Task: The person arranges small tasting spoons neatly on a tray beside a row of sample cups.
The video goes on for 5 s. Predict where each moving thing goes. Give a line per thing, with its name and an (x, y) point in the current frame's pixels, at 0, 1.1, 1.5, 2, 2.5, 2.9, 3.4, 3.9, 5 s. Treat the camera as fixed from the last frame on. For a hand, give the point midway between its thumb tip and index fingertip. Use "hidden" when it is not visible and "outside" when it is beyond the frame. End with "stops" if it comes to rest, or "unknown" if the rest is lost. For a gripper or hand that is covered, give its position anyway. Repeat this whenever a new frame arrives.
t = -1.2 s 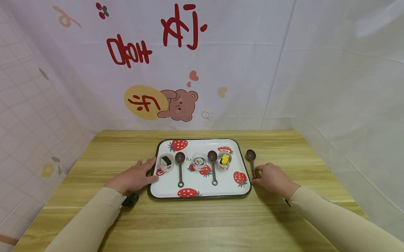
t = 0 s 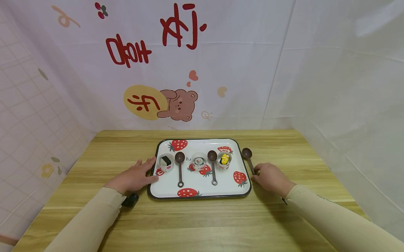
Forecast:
small brown tasting spoon: (249, 162) (248, 161) (248, 159) (248, 157) (245, 155) (242, 155) (240, 155) (239, 157) (237, 161)
right hand: (255, 178) (255, 176) (255, 174) (254, 172) (251, 171) (247, 171) (244, 173) (242, 174) (240, 179)

